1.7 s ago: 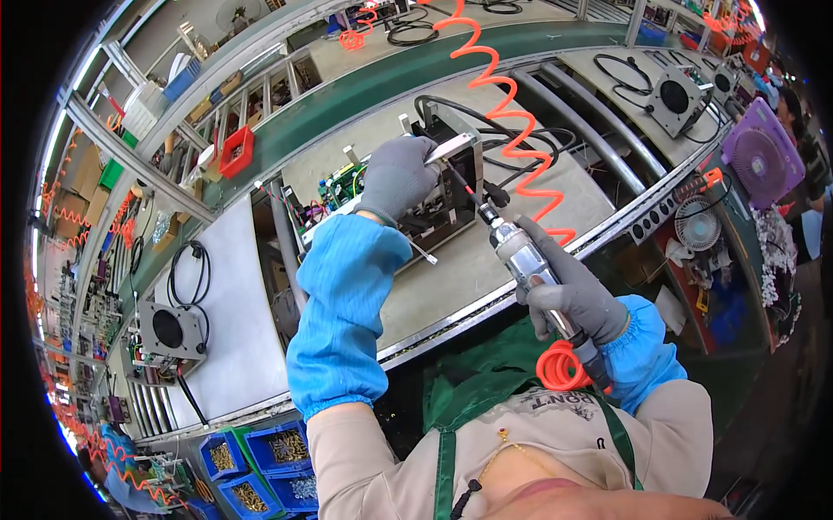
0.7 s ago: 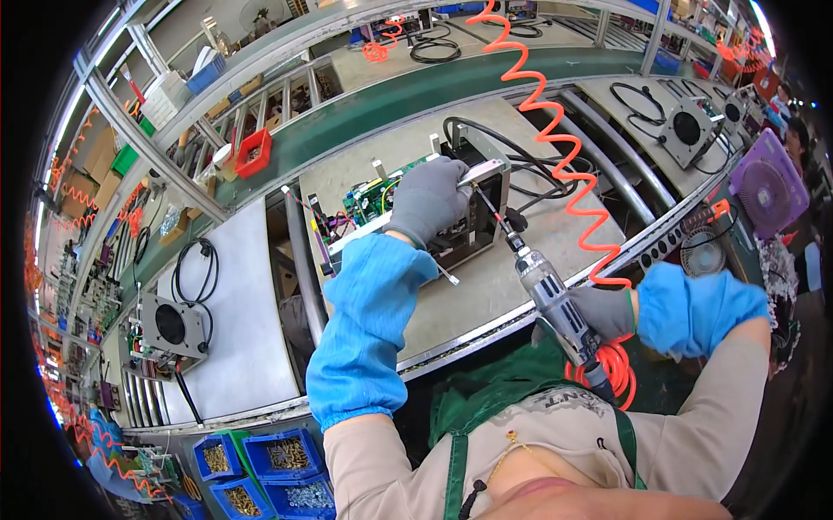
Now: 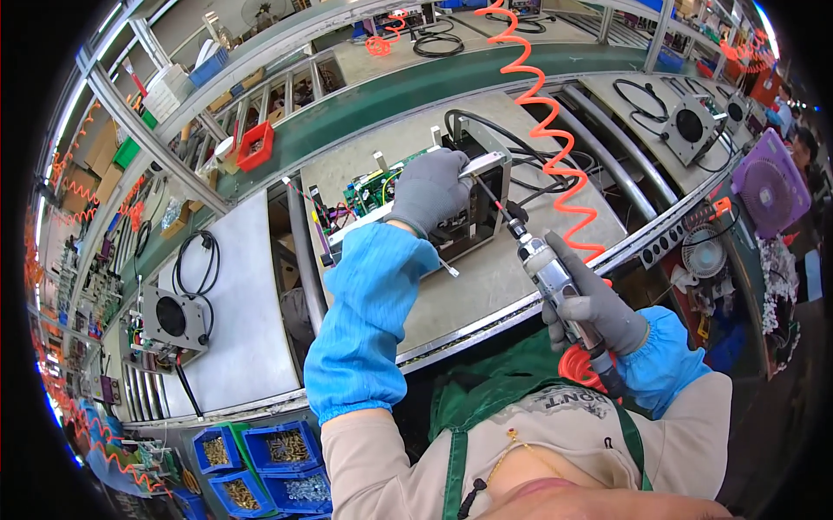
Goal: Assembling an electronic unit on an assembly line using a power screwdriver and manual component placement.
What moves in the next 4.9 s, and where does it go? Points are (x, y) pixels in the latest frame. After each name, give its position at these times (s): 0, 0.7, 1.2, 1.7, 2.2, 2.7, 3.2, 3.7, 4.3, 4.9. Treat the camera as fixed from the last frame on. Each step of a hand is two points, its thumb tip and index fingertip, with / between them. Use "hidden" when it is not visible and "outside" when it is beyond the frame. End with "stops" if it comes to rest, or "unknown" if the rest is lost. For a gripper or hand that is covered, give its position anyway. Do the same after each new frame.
silver pneumatic screwdriver: (552, 281) (551, 275) (575, 262) (567, 272) (528, 314) (518, 338) (498, 347) (499, 345) (498, 338) (529, 323)
open electronic unit with circuit board and power cord: (411, 208) (412, 217) (437, 209) (442, 201) stops
small brass screw: hidden hidden hidden hidden hidden hidden (388, 313) (389, 311) (379, 292) (412, 254)
left hand: (468, 179)/(462, 168) (359, 251)/(320, 227) (383, 238)/(344, 214) (421, 299)/(389, 266) (293, 440)/(287, 436) (288, 411)/(281, 403) (380, 317)/(393, 305) (375, 307)/(390, 306) (319, 413)/(311, 403) (286, 475)/(282, 475)
right hand: (564, 320)/(546, 246) (567, 304)/(550, 238) (588, 278)/(573, 223) (597, 294)/(559, 271) (555, 358)/(518, 278) (549, 373)/(502, 309) (526, 387)/(483, 322) (526, 384)/(485, 318) (529, 374)/(482, 309) (555, 363)/(518, 293)

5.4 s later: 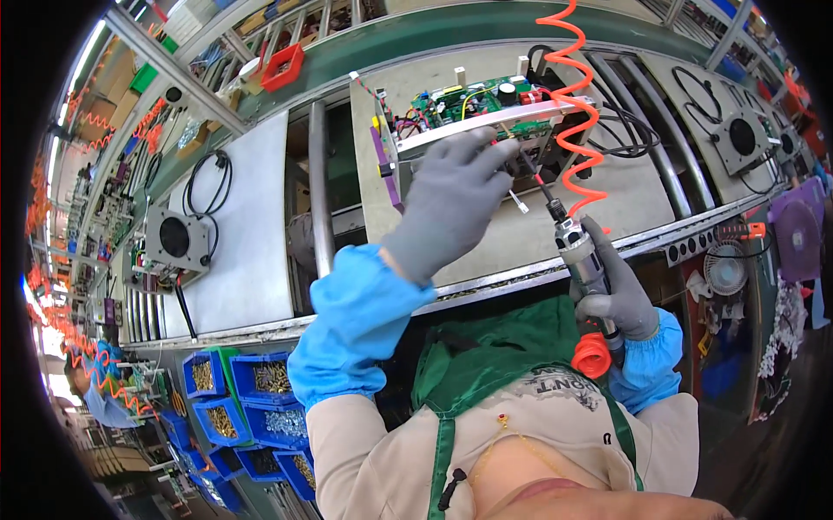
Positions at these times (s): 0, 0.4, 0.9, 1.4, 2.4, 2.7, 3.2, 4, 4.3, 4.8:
silver pneumatic screwdriver: (581, 257) (580, 253) (577, 248) (564, 247) (568, 275) (565, 279) (563, 283) (583, 268) (585, 260) (588, 252)
small brass screw: (505, 130) (508, 135) (503, 132) (487, 130) (488, 165) (482, 169) (482, 172) (503, 131) stops
left hand: (488, 193)/(495, 182) (488, 182)/(486, 173) (492, 178)/(495, 166) (465, 177)/(475, 165) (477, 156)/(491, 161) (470, 168)/(485, 162) (467, 171)/(479, 165) (474, 132)/(471, 121) (488, 135)/(471, 110) (486, 135)/(476, 112)
right hand: (589, 307)/(584, 222) (587, 304)/(580, 221) (579, 296)/(574, 217) (569, 295)/(561, 218) (571, 328)/(571, 238) (567, 333)/(569, 247) (565, 338)/(568, 249) (591, 325)/(581, 233) (595, 308)/(586, 221) (597, 304)/(590, 212)

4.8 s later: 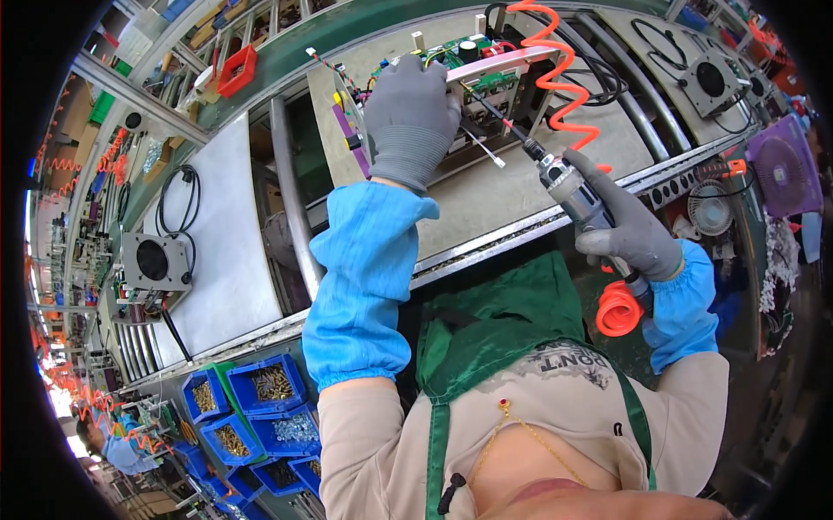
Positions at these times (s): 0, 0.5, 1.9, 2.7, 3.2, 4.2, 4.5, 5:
silver pneumatic screwdriver: (575, 195) (558, 172) (564, 172) (576, 170) (581, 182) (563, 202) (557, 203) (602, 200)
left hand: (450, 96)/(437, 74) (454, 94)/(437, 76) (419, 79)/(423, 73) (448, 76)/(444, 72) (441, 88)/(443, 78) (454, 94)/(446, 84) (455, 92)/(448, 83) (310, 104)/(301, 86)
right hand: (594, 246)/(570, 157) (601, 206)/(569, 136) (581, 231)/(545, 156) (588, 226)/(556, 153) (584, 234)/(551, 157) (564, 248)/(534, 174) (561, 247)/(534, 172) (603, 224)/(593, 202)

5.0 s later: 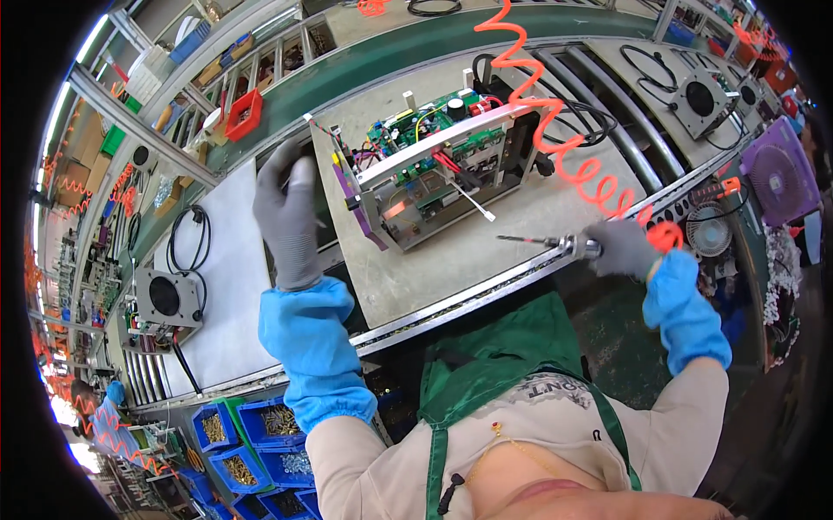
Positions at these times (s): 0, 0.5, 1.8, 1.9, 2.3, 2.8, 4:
silver pneumatic screwdriver: (592, 246) (569, 210) stops
open electronic unit with circuit board and power cord: (436, 169) (437, 165) (414, 168) (405, 170) (410, 175) (412, 176) (452, 159)
left hand: (313, 163)/(304, 144) (319, 156)/(329, 151) (335, 169)/(330, 165) (327, 187)/(320, 185) (365, 252)/(335, 250) (301, 172)/(276, 167) (339, 213)/(331, 200)
right hand: (599, 263)/(589, 242) (527, 145)/(535, 126) (455, 288)/(494, 209) (455, 262)/(499, 190) (510, 186)/(512, 148) (509, 182)/(509, 152) (551, 173)/(550, 157)

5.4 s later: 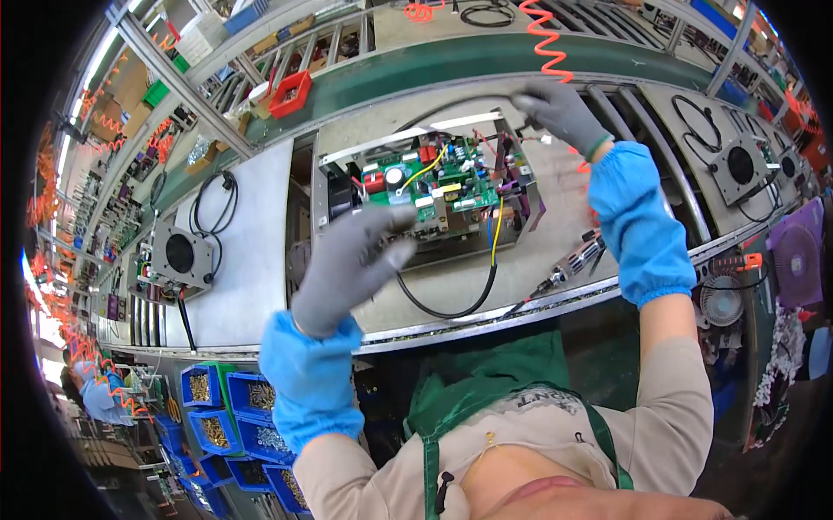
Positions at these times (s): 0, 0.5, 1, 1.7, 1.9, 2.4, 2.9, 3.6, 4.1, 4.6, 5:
silver pneumatic screwdriver: (579, 259) (579, 259) (566, 313) (512, 384) (504, 378) (478, 379) (470, 387) (458, 390) (467, 395) (471, 405) (438, 407)
small brass screw: hidden hidden hidden hidden hidden hidden (258, 380) (382, 332) (390, 329) (364, 328) (342, 326)
left hand: (408, 246)/(409, 210) (403, 339)/(399, 315) (523, 364)/(527, 333) (482, 366)/(478, 342) (330, 380)/(325, 371) (270, 388)/(260, 376) (268, 380)/(261, 381) (372, 338)/(371, 323) (369, 327)/(384, 315) (393, 327)/(403, 319) (321, 411)/(318, 393)
right hand: (517, 105)/(513, 87) (582, 218)/(572, 199) (584, 329)/(580, 315) (540, 398)/(506, 348) (531, 386)/(507, 344) (518, 388)/(488, 345) (511, 399)/(475, 339) (492, 412)/(463, 345) (499, 419)/(470, 351) (508, 421)/(473, 350) (480, 415)/(442, 342)

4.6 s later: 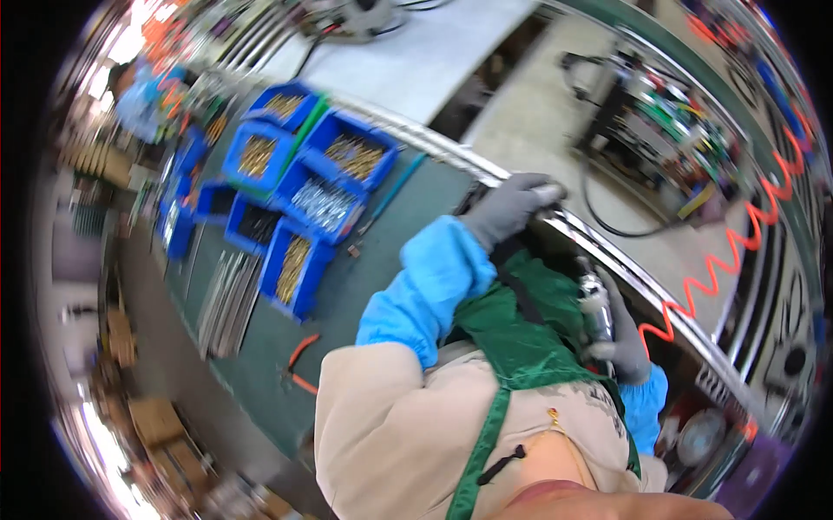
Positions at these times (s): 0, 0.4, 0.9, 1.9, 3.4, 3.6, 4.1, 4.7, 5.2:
silver pneumatic screwdriver: (595, 308) (583, 280) (572, 264) (594, 265) (702, 366) (685, 339) (665, 303) (684, 310) (690, 310)
long metal support bar: hidden hidden hidden hidden (676, 125) (674, 124) (675, 124) (707, 158) (719, 167)
small brass screw: (533, 169) (520, 150) (503, 143) (546, 143) (774, 258) (739, 214) (699, 168) (729, 193) (734, 194)
left hand: (555, 191)/(561, 195) (430, 205)/(437, 188) (258, 299)/(251, 296) (258, 309)/(251, 307) (681, 129)/(694, 127) (677, 127)/(696, 127) (670, 129)/(695, 132) (710, 164)/(730, 173) (718, 175)/(742, 184)
right hand: (589, 353)/(596, 269) (579, 328)/(587, 239) (571, 315)/(581, 225) (586, 317)/(602, 226) (663, 402)/(724, 343) (649, 375)/(704, 315) (636, 343)/(682, 278) (661, 347)/(699, 293) (675, 342)/(703, 292)

